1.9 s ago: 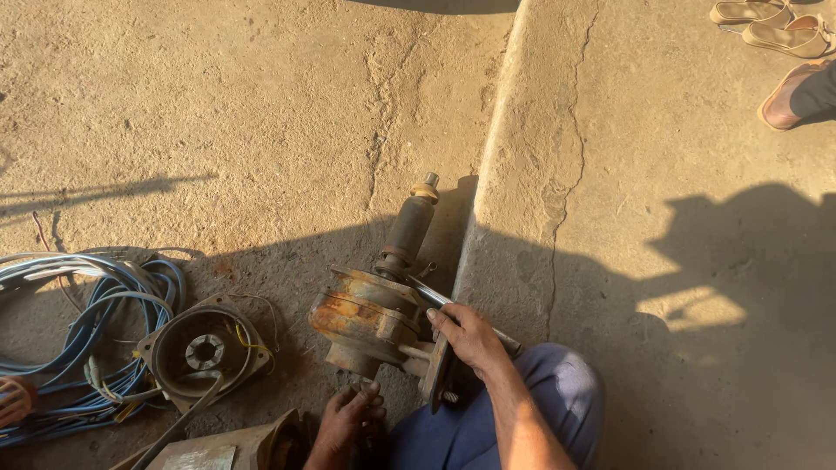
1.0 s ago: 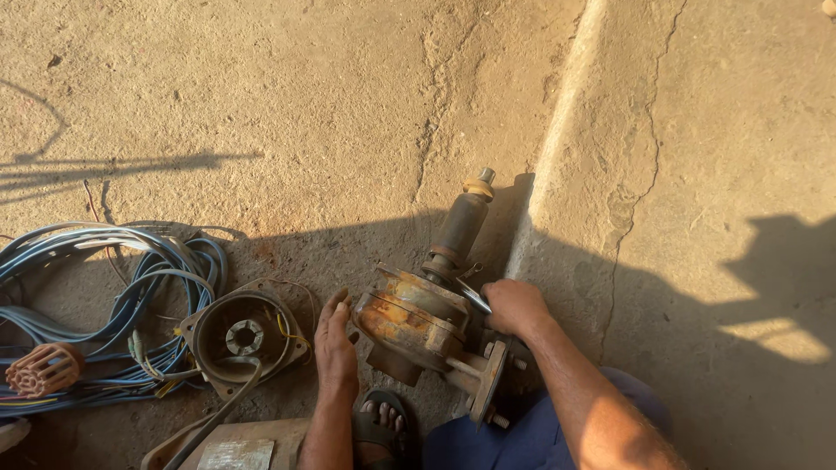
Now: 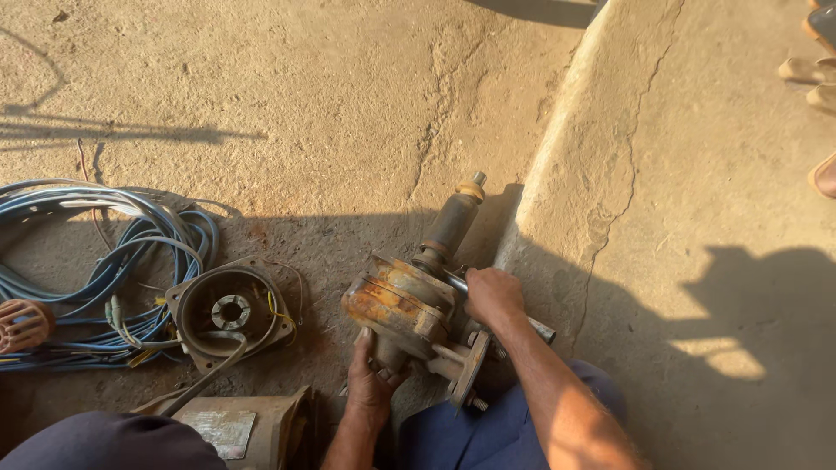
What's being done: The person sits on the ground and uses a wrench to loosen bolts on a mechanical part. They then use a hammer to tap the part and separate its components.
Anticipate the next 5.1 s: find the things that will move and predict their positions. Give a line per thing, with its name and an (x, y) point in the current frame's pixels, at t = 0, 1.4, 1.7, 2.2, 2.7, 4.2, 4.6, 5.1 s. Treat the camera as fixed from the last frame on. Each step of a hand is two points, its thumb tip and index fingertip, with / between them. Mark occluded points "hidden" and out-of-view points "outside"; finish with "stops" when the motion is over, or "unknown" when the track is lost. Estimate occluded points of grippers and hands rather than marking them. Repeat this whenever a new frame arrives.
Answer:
ball-peen hammer with steel handle: (470, 289) (520, 285) (508, 330) (579, 318) (557, 290) (591, 290) (562, 305) (484, 232)
rusty orange pump casing: (397, 320) (382, 300) (384, 304) (378, 306) (374, 307) (378, 309) (375, 312) (374, 318)
rotor shaft with impeller and plate: (441, 243) (426, 280) (435, 285) (436, 287) (432, 289) (435, 290) (428, 291) (410, 293)
left hand: (362, 333)/(376, 332) (354, 280)/(331, 290) (358, 286)/(338, 293) (349, 289)/(333, 294) (346, 289)/(334, 294) (341, 298)/(338, 299) stops
right hand: (478, 302)/(477, 291) (554, 326)/(573, 307) (467, 342)/(483, 347) (512, 335)/(532, 339) (521, 336)/(535, 340) (581, 327)/(594, 307) (568, 330)/(587, 297) (415, 250)/(426, 267)

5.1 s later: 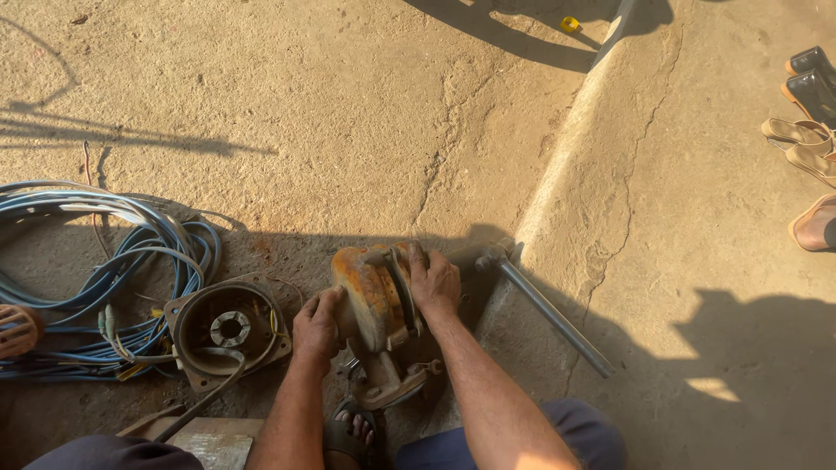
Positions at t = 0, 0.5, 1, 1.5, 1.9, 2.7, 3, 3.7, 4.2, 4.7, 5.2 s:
rusty orange pump casing: (370, 308) (363, 319) (321, 318) (325, 239) (319, 179) (224, 166) (253, 161) stops
rotor shaft with impeller and plate: (410, 285) (412, 275) (402, 278) (422, 274) (402, 275) (403, 271) (408, 275) (410, 272) (405, 282) (384, 325) (372, 304)
left hand: (338, 287)/(335, 289) (335, 299)/(313, 293) (298, 311)/(284, 289) (306, 243)/(283, 213) (277, 163)/(290, 147) (267, 221)/(259, 216) (345, 273)/(352, 280) (380, 279)/(379, 279) (332, 245)/(330, 261) (314, 268)/(304, 266) (270, 275)/(296, 266)
right hand: (415, 243)/(423, 260) (422, 226)/(431, 244) (422, 228)/(430, 242) (420, 229)/(429, 240) (424, 228)/(435, 239) (417, 218)/(434, 230) (429, 223)/(437, 235) (427, 229)/(431, 241) (451, 272)/(428, 262) (439, 319)/(415, 305) (443, 266)/(429, 265)

